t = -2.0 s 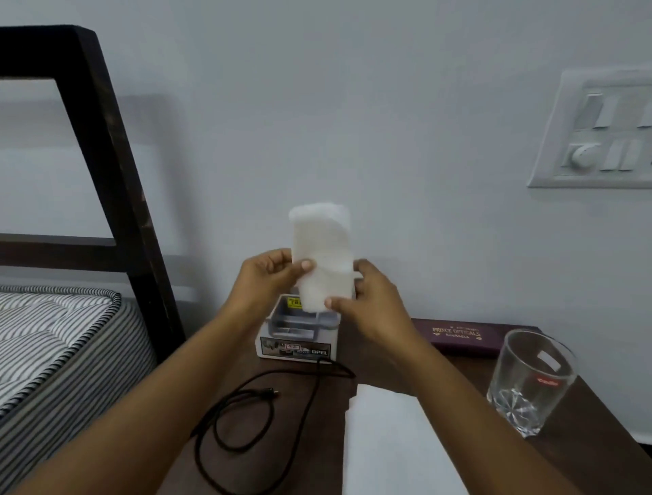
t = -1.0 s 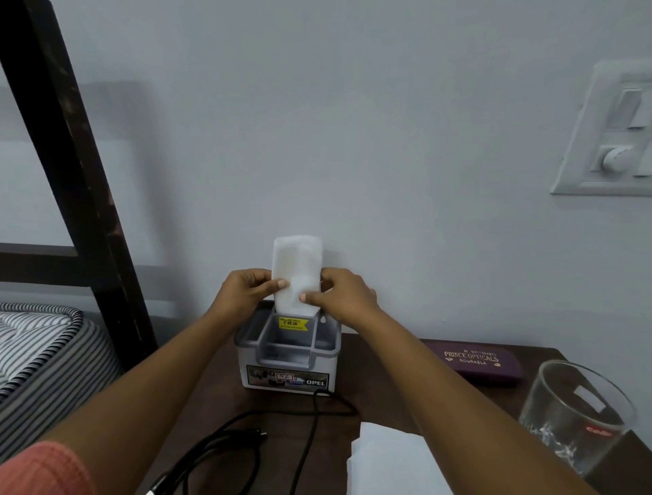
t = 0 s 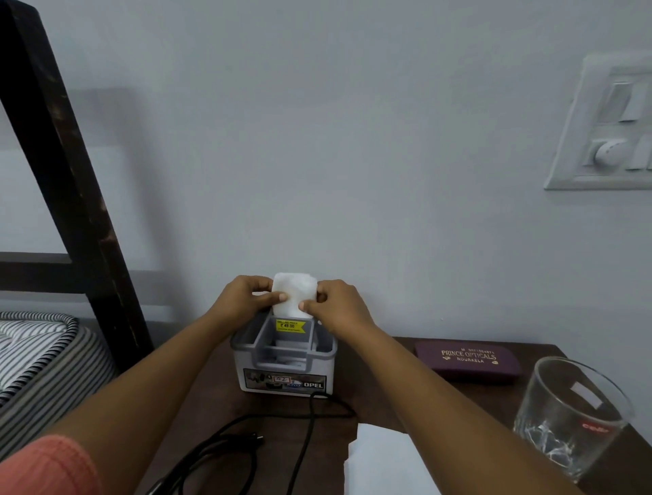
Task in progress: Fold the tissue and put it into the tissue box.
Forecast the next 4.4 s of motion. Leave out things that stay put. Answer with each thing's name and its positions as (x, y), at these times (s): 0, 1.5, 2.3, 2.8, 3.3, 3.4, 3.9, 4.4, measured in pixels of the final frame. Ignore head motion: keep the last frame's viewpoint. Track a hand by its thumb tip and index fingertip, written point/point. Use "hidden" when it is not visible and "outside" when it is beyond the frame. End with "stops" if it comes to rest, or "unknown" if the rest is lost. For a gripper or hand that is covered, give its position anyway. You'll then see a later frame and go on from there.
white paper tissue: (387, 466) (387, 466) (387, 466) outside outside outside outside outside
left hand: (287, 296)/(286, 298) (377, 461)/(374, 461) (373, 489)/(372, 488) (405, 474)/(391, 428) (419, 491)/(419, 421) outside/(445, 455) outside outside
right hand: (299, 302)/(308, 307) outside outside outside outside outside outside outside

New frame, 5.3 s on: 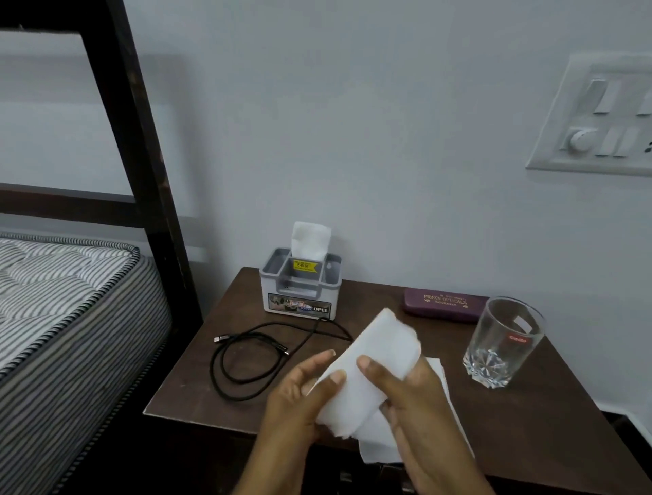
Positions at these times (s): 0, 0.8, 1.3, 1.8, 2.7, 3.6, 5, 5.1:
white paper tissue: (367, 374) (303, 238) (306, 251) (309, 258) stops
white paper tissue: (382, 440) (382, 440) (382, 440) (382, 440) (407, 404) (414, 402) (417, 402) (416, 409)
left hand: (354, 379)/(341, 355) (295, 244)/(295, 234) (296, 253)/(293, 252) (279, 242)/(279, 245) (378, 376)/(388, 380) (354, 376)/(370, 370) (385, 382)/(380, 379) (389, 385)/(385, 376)
right hand: (356, 363)/(372, 327) (298, 252)/(305, 215) (304, 258)/(309, 219) (349, 258)/(358, 236) (422, 403)/(414, 392) (396, 431)/(388, 423) (393, 445)/(382, 407) (443, 415)/(439, 380)

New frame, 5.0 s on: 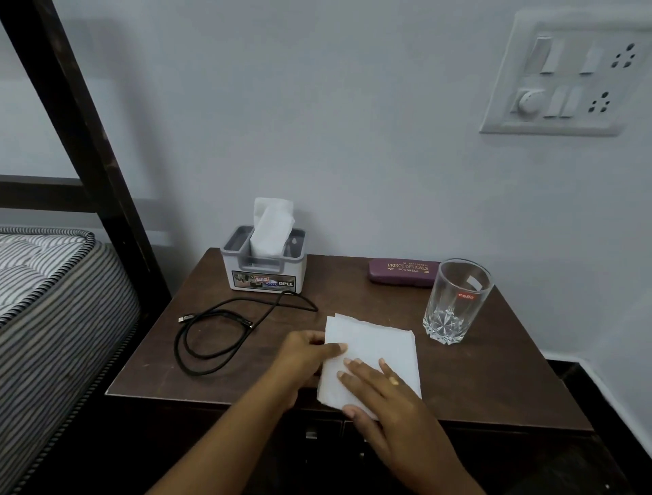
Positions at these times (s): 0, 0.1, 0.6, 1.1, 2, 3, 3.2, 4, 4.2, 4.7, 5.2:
white paper tissue: (371, 360) (368, 366) (363, 351) (357, 348) (328, 371) (271, 295) (265, 218) (265, 223) (264, 230) (261, 236) (261, 236)
left hand: (345, 346)/(342, 344) (349, 349)/(347, 341) (332, 329)/(340, 323) (319, 349)/(326, 335) (267, 341)/(291, 328) (248, 281)/(264, 286) (243, 211)/(253, 213) (250, 223)/(253, 220) (253, 230)/(254, 230) (259, 237)/(254, 236) (260, 235)/(256, 233)
right hand: (347, 400)/(340, 368) (391, 368)/(390, 339) (397, 351)/(371, 342) (389, 363)/(378, 342) (368, 358)/(360, 368) (254, 325)/(268, 302) (264, 251)/(266, 235) (263, 247)/(271, 234) (265, 249)/(275, 239) (262, 252)/(272, 239) (266, 237)/(274, 217)

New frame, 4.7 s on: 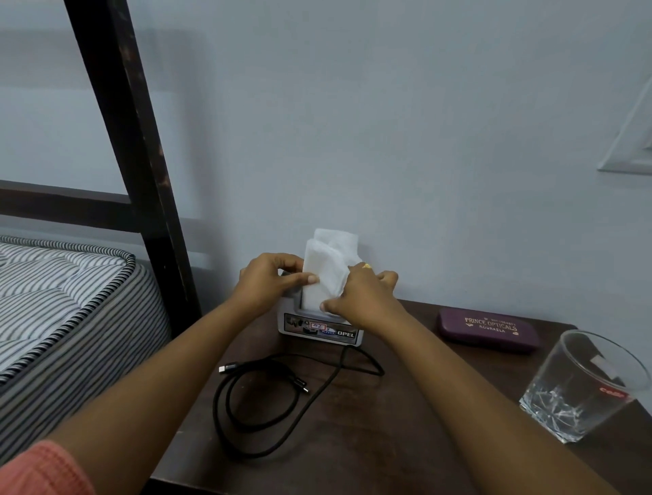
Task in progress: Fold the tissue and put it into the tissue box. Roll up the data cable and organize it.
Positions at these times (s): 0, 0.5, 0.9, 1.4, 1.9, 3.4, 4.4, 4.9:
black data cable: (274, 397) (274, 397) (274, 397) (274, 397) (274, 397) (292, 393) (327, 409) (344, 396)
left hand: (322, 278)/(316, 277) (323, 275)/(317, 273) (319, 275)/(312, 281) (317, 253)/(321, 257) (310, 256)/(315, 258) (270, 428)/(276, 412) (293, 455)/(302, 449) (298, 461)/(312, 444)
right hand: (321, 296)/(333, 279) (328, 278)/(337, 254) (324, 285)/(336, 268) (326, 278)/(334, 273) (329, 265)/(336, 258) (331, 453)/(313, 429) outside/(377, 483) outside

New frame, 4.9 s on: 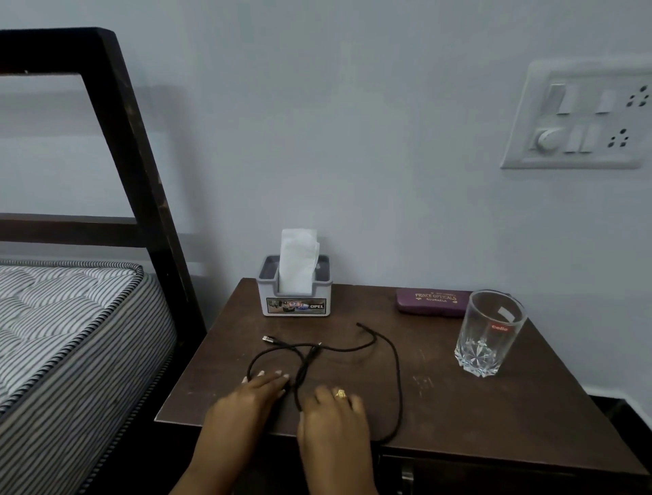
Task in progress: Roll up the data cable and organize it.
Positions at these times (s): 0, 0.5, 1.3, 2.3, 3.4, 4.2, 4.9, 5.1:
black data cable: (316, 357) (311, 358) (339, 335) (304, 363) (319, 343) (350, 358) (350, 370) (355, 372)
left hand: (280, 402)/(292, 394) (284, 392)/(292, 383) (291, 366)/(300, 354) (347, 365)/(358, 376) (318, 320)/(337, 300) (336, 308)/(369, 342) (353, 356)/(363, 390) (347, 336)/(366, 369)
right hand: (299, 455)/(309, 432) (318, 450)/(329, 431) (365, 421)/(356, 416) (338, 394)/(336, 370) (334, 379)/(336, 377) (363, 345)/(343, 338) (362, 363)/(367, 357) (379, 337)/(372, 346)

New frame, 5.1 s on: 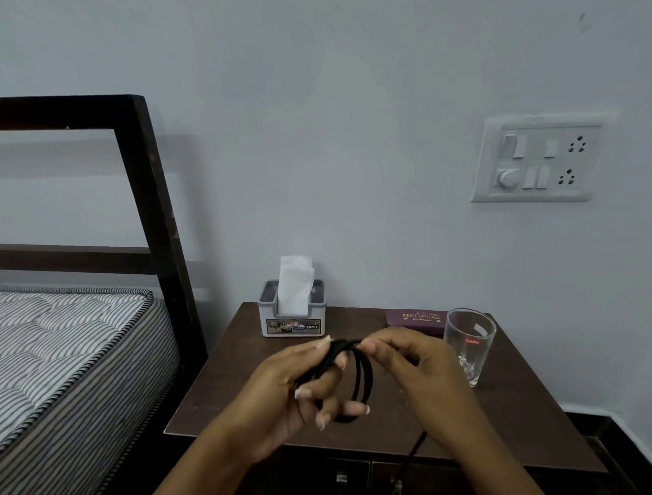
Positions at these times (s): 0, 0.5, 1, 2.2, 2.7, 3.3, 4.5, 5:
black data cable: (342, 376) (329, 357) (357, 398) (362, 387) (392, 442) (365, 425) (336, 345) (372, 365)
left hand: (334, 342)/(349, 368) (324, 331)/(344, 332) (360, 380)/(372, 413) (364, 385)/(388, 388) (387, 413)/(394, 461) (368, 371)/(378, 409) (324, 330)/(331, 338) (362, 346)/(368, 352)
right hand: (359, 341)/(354, 351) (347, 385)/(347, 382) (360, 386)/(361, 369) (355, 402)/(365, 400) (385, 429)/(370, 409) (373, 380)/(377, 388) (351, 357)/(351, 353) (366, 355)/(363, 349)

